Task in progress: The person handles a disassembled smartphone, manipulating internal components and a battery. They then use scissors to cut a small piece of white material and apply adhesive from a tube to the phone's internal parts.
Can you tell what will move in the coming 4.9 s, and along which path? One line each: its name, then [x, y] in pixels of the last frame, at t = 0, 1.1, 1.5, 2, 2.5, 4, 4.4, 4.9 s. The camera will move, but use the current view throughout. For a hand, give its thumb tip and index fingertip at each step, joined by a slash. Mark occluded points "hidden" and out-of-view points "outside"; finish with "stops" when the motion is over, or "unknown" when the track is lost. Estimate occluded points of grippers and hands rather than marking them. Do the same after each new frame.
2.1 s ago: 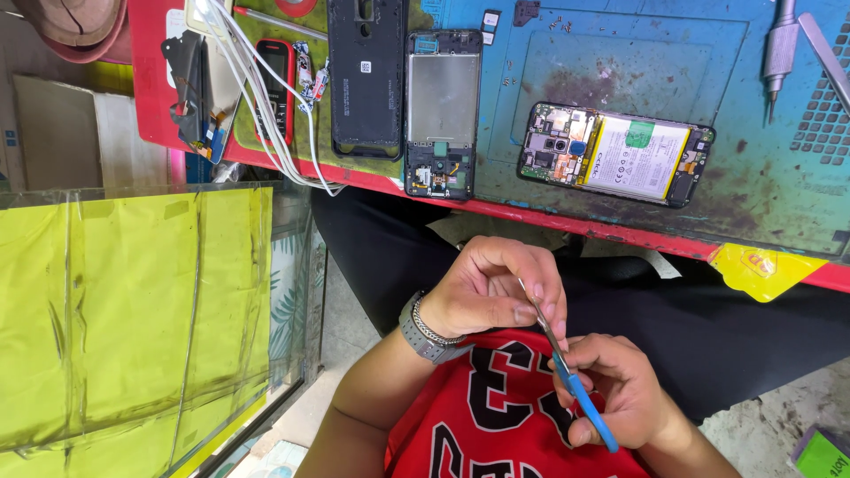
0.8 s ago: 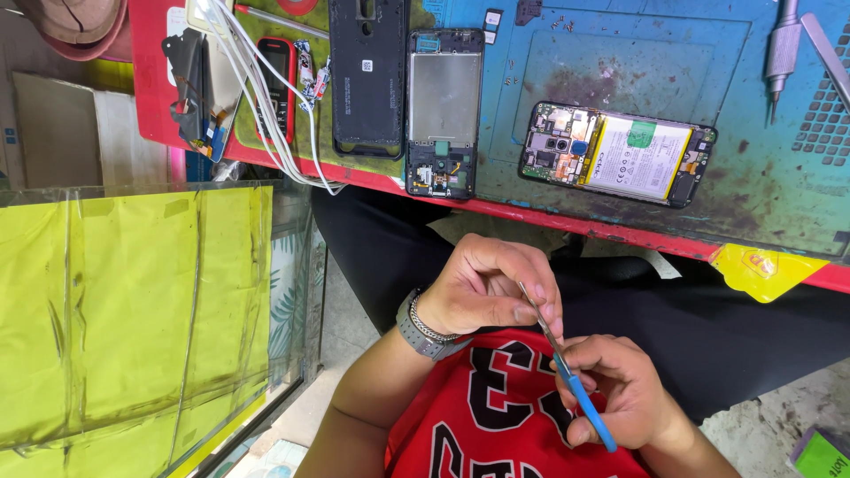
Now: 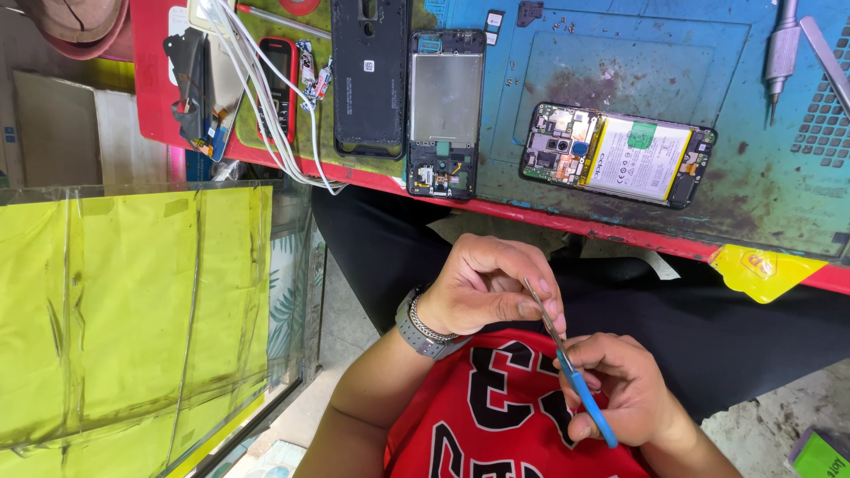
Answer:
blue-handled scissors: [567, 365] [569, 361] [571, 358] [583, 357] [580, 340] [559, 302] stops
small piece of white material: hidden hidden hidden [555, 308] [535, 255] [553, 253] stops
left hand: [537, 313]/[544, 295] [543, 313]/[547, 289] [544, 312]/[549, 289] [554, 305]/[556, 277] [518, 236]/[510, 231] [540, 258]/[519, 251] stops
right hand: [573, 435]/[567, 374] [573, 427]/[570, 369] [590, 433]/[568, 371] [622, 431]/[575, 378] [584, 405]/[574, 350] [544, 362]/[552, 317] stops

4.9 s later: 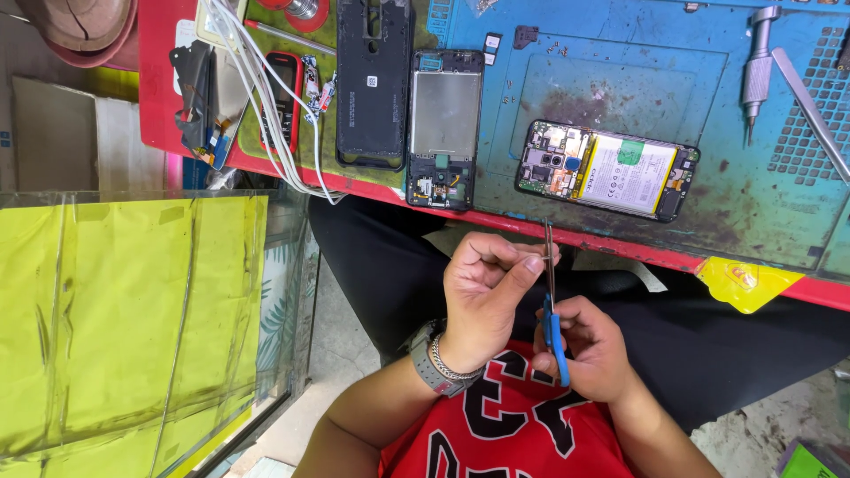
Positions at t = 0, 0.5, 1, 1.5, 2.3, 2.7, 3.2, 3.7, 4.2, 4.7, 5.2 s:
blue-handled scissors: [550, 307] [549, 304] [553, 301] [547, 293] [543, 269] [543, 267] [543, 267] [542, 261] [541, 258] [537, 258] [530, 257]
small piece of white material: [546, 259] [542, 254] [544, 250] [541, 242] hidden hidden hidden hidden hidden hidden hidden
left hand: [534, 262]/[516, 257] [532, 258]/[513, 254] [542, 271]/[535, 240] [531, 247]/[535, 236] [531, 223]/[539, 221] [531, 220]/[540, 218] [531, 219]/[538, 217] [529, 215]/[538, 214] [527, 215]/[534, 216] [532, 216]/[533, 222] [537, 211]/[539, 217]
right hand: [537, 365]/[544, 323] [535, 362]/[543, 321] [539, 355]/[546, 319] [532, 348]/[541, 313] [529, 318]/[539, 286] [528, 316]/[537, 286] [525, 315]/[533, 284] [528, 309]/[534, 280] [528, 306]/[536, 280] [524, 306]/[533, 281] [521, 306]/[529, 278]

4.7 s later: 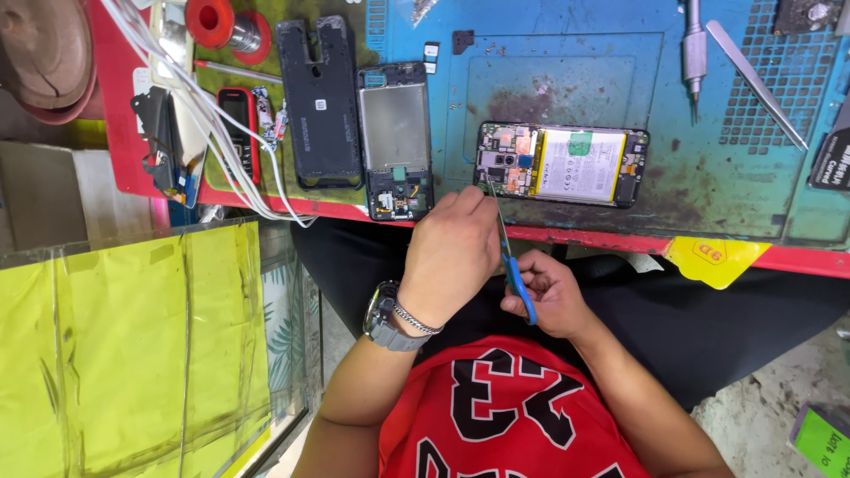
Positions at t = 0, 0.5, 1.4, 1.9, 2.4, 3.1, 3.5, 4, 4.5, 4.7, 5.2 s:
blue-handled scissors: [509, 254] [504, 253] [494, 253] [492, 249] [649, 264] [764, 225] [765, 168] [786, 171] stops
yellow adhesive tube: hidden hidden hidden hidden hidden outside outside outside outside outside [612, 278]
left hand: [486, 216]/[487, 222] [489, 211]/[493, 216] [484, 213]/[489, 216] [480, 207]/[485, 211] [473, 259]/[473, 253] [685, 234]/[680, 239] [553, 255]/[552, 264] [448, 283]/[448, 270] [500, 307]/[486, 311] [498, 317]/[484, 320] [554, 331]/[550, 275]
right hand: [500, 303]/[507, 276] [498, 303]/[504, 274] [486, 300]/[494, 270] [485, 297]/[492, 268] [640, 304]/[672, 249] [746, 274]/[794, 226] [750, 230]/[790, 175] outside outside outside [661, 280]/[675, 273]

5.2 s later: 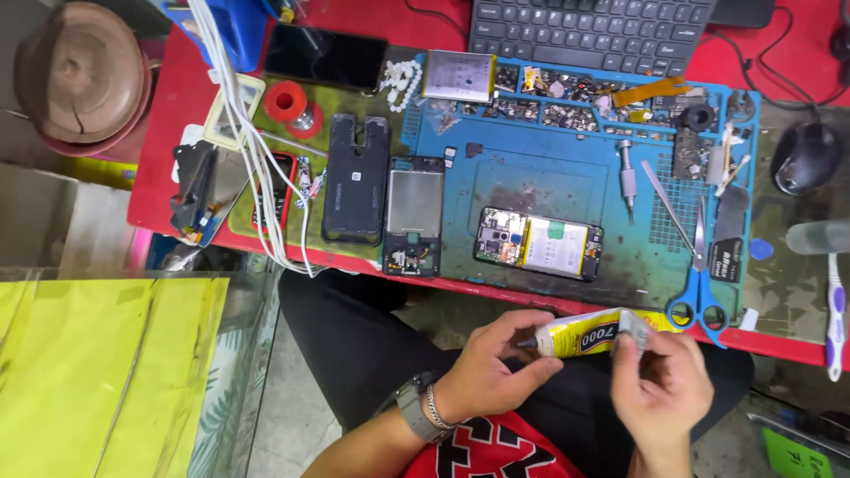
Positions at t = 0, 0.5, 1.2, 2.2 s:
yellow adhesive tube: [590, 333] [550, 363] [547, 365] [576, 354]
left hand: [557, 363]/[552, 319] [529, 387]/[536, 342] [515, 351]/[484, 364] [536, 355]/[539, 344]
right hand: [627, 334]/[637, 329] [562, 372]/[556, 339] [539, 381]/[541, 361] [569, 367]/[578, 341]

